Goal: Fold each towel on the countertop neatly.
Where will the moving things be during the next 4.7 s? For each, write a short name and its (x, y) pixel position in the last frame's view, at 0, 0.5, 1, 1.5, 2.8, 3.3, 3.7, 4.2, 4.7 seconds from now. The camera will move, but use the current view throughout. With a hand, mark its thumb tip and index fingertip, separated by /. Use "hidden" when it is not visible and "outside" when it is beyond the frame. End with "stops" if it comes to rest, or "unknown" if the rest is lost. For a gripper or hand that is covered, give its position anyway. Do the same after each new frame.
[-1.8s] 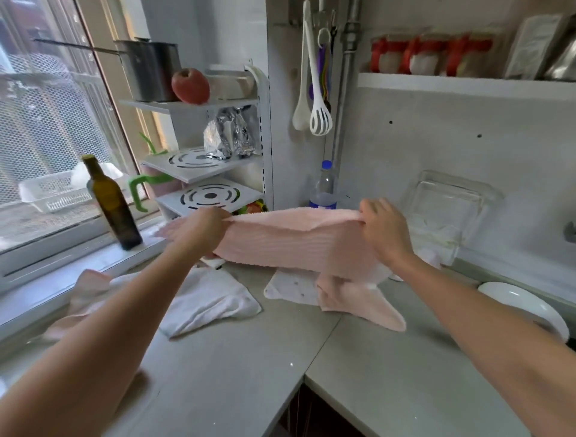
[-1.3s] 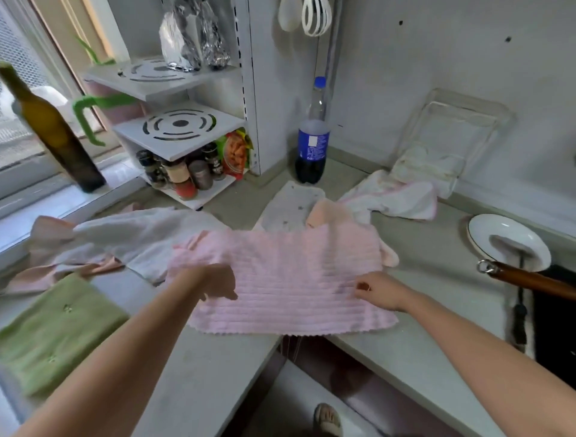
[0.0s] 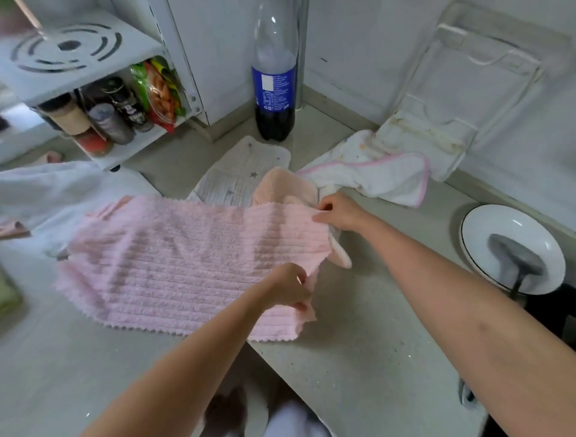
pink ribbed towel: (198, 266) (218, 270) (191, 283) (158, 285) (148, 265) (77, 182) (27, 199) (70, 241) (66, 282)
left hand: (305, 298)/(306, 295) (338, 302)/(337, 296) (223, 246)/(216, 267) (78, 297)/(82, 298) (61, 280)/(61, 281) outside outside outside outside
right hand: (314, 219)/(317, 218) (354, 186)/(358, 181) (254, 186)/(239, 181) (134, 218)/(130, 224) (118, 175)/(114, 176) (132, 75)/(150, 86) (145, 114)/(148, 142) (174, 143)/(166, 157) (149, 241)/(183, 236)

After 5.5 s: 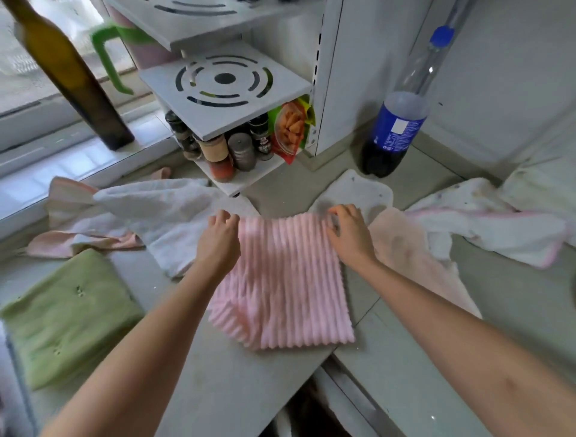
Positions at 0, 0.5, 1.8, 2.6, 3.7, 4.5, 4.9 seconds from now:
pink ribbed towel: (284, 281) (270, 287) (269, 358) (268, 323) (271, 327) (254, 334) (256, 326)
left hand: (229, 235)/(235, 222) (238, 340)/(226, 303) (229, 347)/(216, 359) (221, 296)/(215, 300) (241, 303)/(239, 293) (210, 324)/(209, 321) (203, 306)/(198, 318)
right hand: (329, 225)/(330, 215) (304, 337)/(314, 297) (331, 336)/(338, 343) (309, 275)/(313, 281) (304, 290)/(307, 286) (295, 336)/(292, 326) (257, 323)/(259, 290)

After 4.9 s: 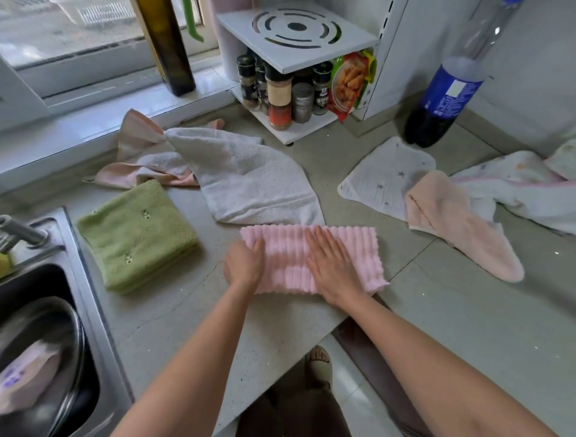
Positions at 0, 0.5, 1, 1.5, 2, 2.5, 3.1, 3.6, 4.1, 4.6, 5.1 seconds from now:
pink ribbed towel: (306, 259) (308, 255) (353, 256) (374, 238) (354, 210) (361, 218) (375, 214) (380, 184) (365, 158) (405, 142) (446, 141)
left hand: (258, 237)/(250, 251) (265, 223)/(262, 229) (326, 231)/(323, 227) (349, 230)/(341, 195) (344, 224)/(336, 176) (308, 210)/(309, 180) (333, 188)/(338, 176) (333, 173)/(305, 187) (331, 132)/(312, 135) (374, 167)/(371, 133) (369, 171)/(403, 153)
right hand: (310, 254)/(310, 228) (308, 255)/(313, 226) (362, 239)/(368, 239) (358, 205)/(361, 211) (347, 183)/(333, 190) (354, 192)/(349, 187) (369, 149)/(358, 160) (383, 131)/(391, 145) (364, 150)/(354, 169) (396, 144)/(386, 151) (437, 145)/(431, 147)

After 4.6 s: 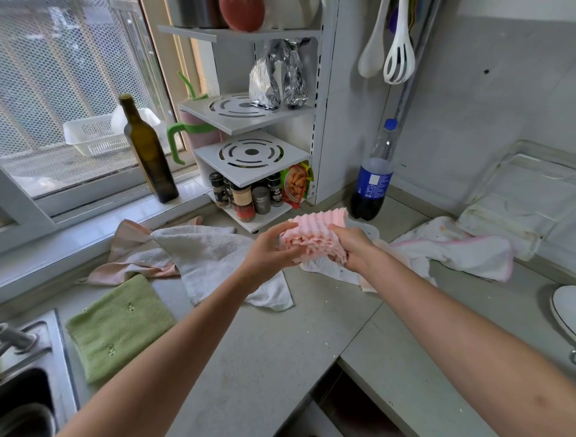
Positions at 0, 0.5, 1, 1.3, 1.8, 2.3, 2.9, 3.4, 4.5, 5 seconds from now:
pink ribbed towel: (314, 234) (340, 231) (326, 250) (265, 266) (122, 320) (108, 323) (111, 323) stops
white towel with pale green trim and orange print: (216, 259) (216, 259) (216, 259) (216, 259) (216, 259) (216, 259) (211, 259) (262, 282) (343, 255) (319, 324)
left hand: (304, 250)/(301, 226) (304, 252)/(327, 236) (300, 228)/(305, 241) (227, 249)/(235, 254) (67, 313)/(77, 321) (74, 311)/(68, 306) (146, 295)/(151, 279) (233, 279)/(229, 284) (278, 243)/(277, 246) (289, 303)/(286, 303)
right hand: (326, 228)/(323, 233) (355, 226)/(355, 227) (339, 217)/(337, 232) (281, 235)/(278, 243) (127, 272)/(132, 281) (108, 300)/(118, 281) (209, 287)/(205, 286) (280, 265)/(287, 268) (427, 284)/(409, 274) (411, 336)/(399, 336)

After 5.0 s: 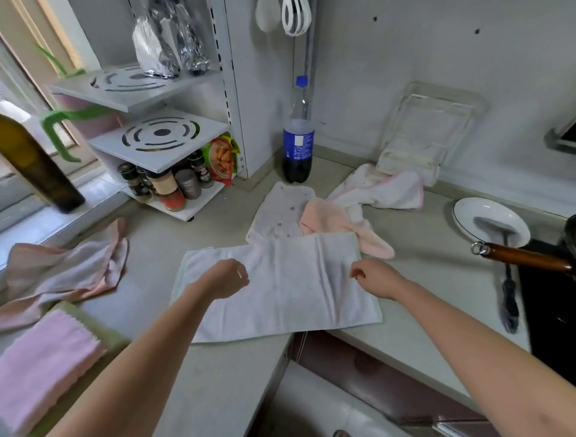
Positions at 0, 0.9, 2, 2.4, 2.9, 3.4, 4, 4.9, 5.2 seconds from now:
white towel with pale green trim and orange print: (279, 288) (291, 276) (252, 282) (233, 291) (233, 290) (236, 286) (239, 283) (244, 284) (239, 287)
left hand: (246, 279)/(244, 280) (372, 287)/(360, 286) (213, 299)/(218, 310) (194, 324)/(192, 330) (186, 318)/(185, 325) (183, 280)/(186, 280) (258, 273)/(246, 253) (258, 294)/(241, 276) (295, 305)/(267, 294)
right hand: (360, 274)/(351, 277) (351, 239)/(351, 235) (228, 229)/(228, 233) (202, 255)/(206, 255) (195, 256)/(201, 256) (246, 244)/(247, 241) (279, 236)/(280, 233) (287, 283)/(277, 271) (280, 259)/(279, 264)

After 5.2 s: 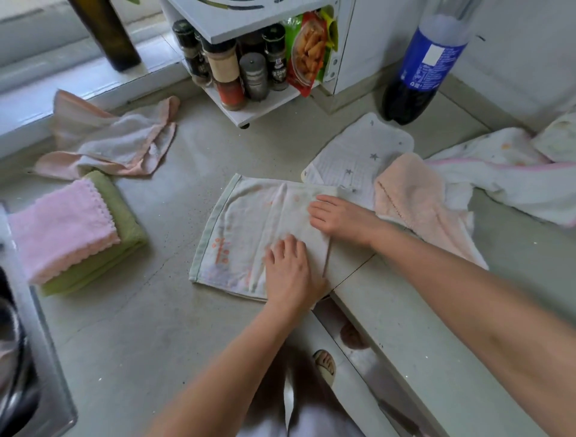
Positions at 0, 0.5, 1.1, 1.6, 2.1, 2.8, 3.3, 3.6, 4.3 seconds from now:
white towel with pale green trim and orange print: (265, 236) (264, 250) (264, 251) (262, 245) (259, 241) (257, 242) (257, 240) (265, 240) (268, 196)
left hand: (324, 279)/(296, 251) (253, 288)/(270, 274) (245, 251)/(243, 259) (222, 216)/(215, 227) (249, 241)/(240, 217) (206, 232)/(192, 239) (209, 217)/(213, 239) (218, 212)/(225, 226) (256, 188)/(267, 182)
right hand: (329, 217)/(325, 222) (306, 286)/(296, 273) (265, 247)/(280, 246) (268, 213)/(274, 213) (249, 242)/(251, 216) (259, 244)/(259, 215) (262, 236)/(262, 210) (292, 218)/(307, 209) (270, 177)/(277, 178)

